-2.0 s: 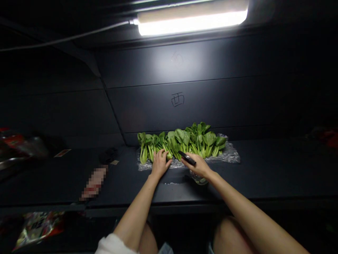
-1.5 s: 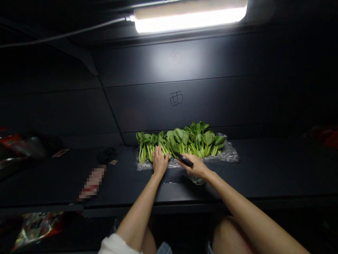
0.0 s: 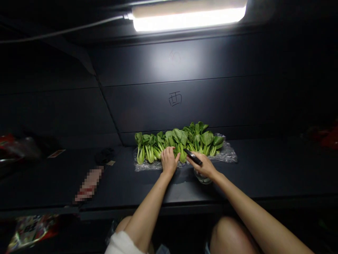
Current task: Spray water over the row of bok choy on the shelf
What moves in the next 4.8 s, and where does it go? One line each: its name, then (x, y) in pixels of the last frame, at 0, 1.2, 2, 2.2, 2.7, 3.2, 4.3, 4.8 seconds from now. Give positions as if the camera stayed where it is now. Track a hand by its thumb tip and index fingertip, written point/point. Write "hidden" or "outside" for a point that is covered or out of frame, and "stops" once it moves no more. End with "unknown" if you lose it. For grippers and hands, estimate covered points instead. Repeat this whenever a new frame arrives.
clear spray bottle with black nozzle: (201, 170) (203, 169) (204, 170) (204, 170) (208, 169) (215, 169) (219, 168) (218, 168)
bok choy head: hidden hidden hidden hidden hidden (185, 143) (186, 141) (174, 135)
left hand: (178, 153)/(174, 148) (166, 149)/(167, 146) (174, 156)/(172, 145) (175, 156)/(176, 148) (178, 156)/(176, 147) (187, 153)/(186, 149) (192, 148)/(186, 148) (183, 142)/(180, 143)
right hand: (187, 158)/(187, 158) (190, 156)/(190, 158) (190, 157)/(190, 159) (190, 157)/(191, 158) (194, 155)/(194, 156) (202, 154)/(203, 157) (206, 153)/(207, 157) (204, 153)/(205, 156)

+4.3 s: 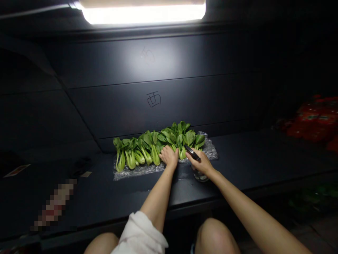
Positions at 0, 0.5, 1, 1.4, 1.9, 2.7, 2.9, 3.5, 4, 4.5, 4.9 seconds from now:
bok choy head: (169, 143) (156, 137) (173, 139) (170, 140) (169, 139) (169, 139) (169, 139) (169, 139) hidden hidden hidden
small dark green bok choy sprig: hidden hidden (178, 167) (178, 167) (178, 154) (170, 141) hidden hidden hidden hidden hidden
left hand: (176, 149)/(169, 149) (166, 144)/(163, 145) (171, 150)/(167, 148) (168, 154)/(168, 150) (175, 155)/(177, 153) (178, 151)/(176, 149) (177, 150)/(177, 145) (176, 149)/(176, 148) (180, 154)/(177, 152) (177, 152)/(178, 149) (171, 153)/(171, 147)

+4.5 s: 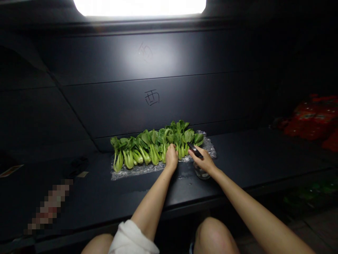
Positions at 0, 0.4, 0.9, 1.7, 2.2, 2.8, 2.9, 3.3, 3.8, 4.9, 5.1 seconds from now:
clear spray bottle with black nozzle: (201, 165) (200, 165) (193, 168) (187, 169) (189, 169) (200, 169) (201, 169) (205, 168) (210, 167) stops
left hand: (176, 151)/(177, 148) (170, 152)/(169, 146) (167, 156)/(168, 147) (165, 156)/(164, 147) (166, 157)/(166, 148) (172, 158)/(174, 150) (176, 159)/(179, 151) (179, 158)/(183, 153) (189, 152)/(183, 150) (185, 152)/(185, 147) (188, 154)/(191, 150)
right hand: (189, 150)/(190, 154) (188, 151)/(190, 155) (179, 156)/(179, 156) (172, 158)/(172, 157) (174, 157)/(175, 156) (186, 155)/(187, 157) (187, 155)/(187, 157) (192, 153)/(192, 155) (197, 152)/(197, 155) stops

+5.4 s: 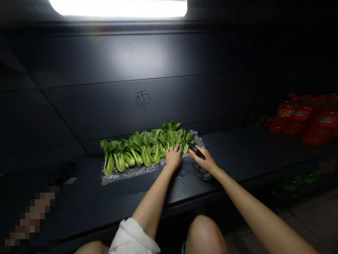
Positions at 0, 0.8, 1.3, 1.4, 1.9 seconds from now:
clear spray bottle with black nozzle: (203, 166) (203, 167) (195, 167) stops
left hand: (180, 154)/(183, 149) (167, 159)/(171, 153) (155, 162)/(160, 154) stops
right hand: (190, 151)/(190, 154) (191, 150)/(192, 154) (182, 152)/(184, 156) (179, 152)/(181, 156) (182, 150)/(184, 155)

